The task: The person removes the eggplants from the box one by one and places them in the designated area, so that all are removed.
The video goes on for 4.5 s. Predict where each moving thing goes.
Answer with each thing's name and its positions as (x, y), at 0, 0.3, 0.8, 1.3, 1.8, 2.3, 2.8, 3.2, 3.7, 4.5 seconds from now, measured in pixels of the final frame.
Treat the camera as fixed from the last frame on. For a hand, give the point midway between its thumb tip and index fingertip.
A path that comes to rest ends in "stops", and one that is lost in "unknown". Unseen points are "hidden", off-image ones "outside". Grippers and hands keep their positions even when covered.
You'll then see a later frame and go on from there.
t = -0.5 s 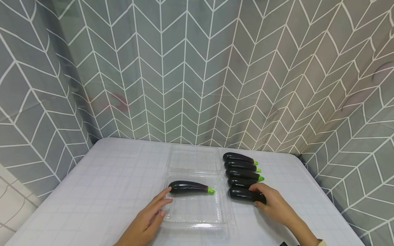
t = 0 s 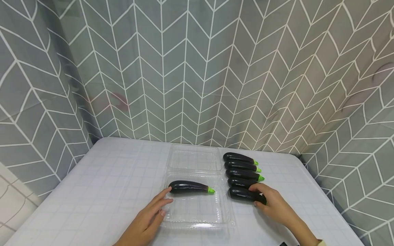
dark purple eggplant with green stem: (190, 187) (190, 187) (190, 187) (190, 187) (190, 187) (190, 187) (190, 187) (190, 187) (191, 192) (191, 197)
right hand: (252, 199) (251, 198) (247, 191) (230, 188) (219, 186) (209, 188) (203, 191) (200, 191) (201, 196) (200, 199)

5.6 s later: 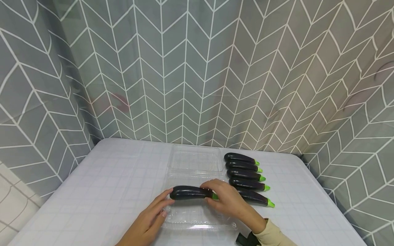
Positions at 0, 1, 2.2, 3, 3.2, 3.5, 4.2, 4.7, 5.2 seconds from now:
dark purple eggplant with green stem: (193, 193) (196, 187) (206, 184) (214, 186) (217, 186) (219, 186) (225, 187) (228, 188) (233, 191)
right hand: (202, 195) (206, 190) (215, 189) (224, 190) (226, 191) (228, 191) (234, 192) (237, 193) (242, 196)

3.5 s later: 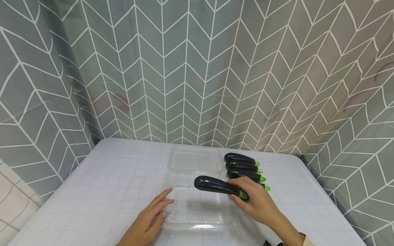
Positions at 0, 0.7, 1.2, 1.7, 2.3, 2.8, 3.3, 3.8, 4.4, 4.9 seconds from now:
dark purple eggplant with green stem: (219, 186) (225, 187) (228, 188) (233, 191) (238, 195) (244, 196) (249, 198) (251, 200) (253, 204) (254, 207)
right hand: (229, 191) (235, 192) (237, 193) (242, 196) (248, 201) (254, 203) (260, 205) (263, 208) (264, 210) (263, 214)

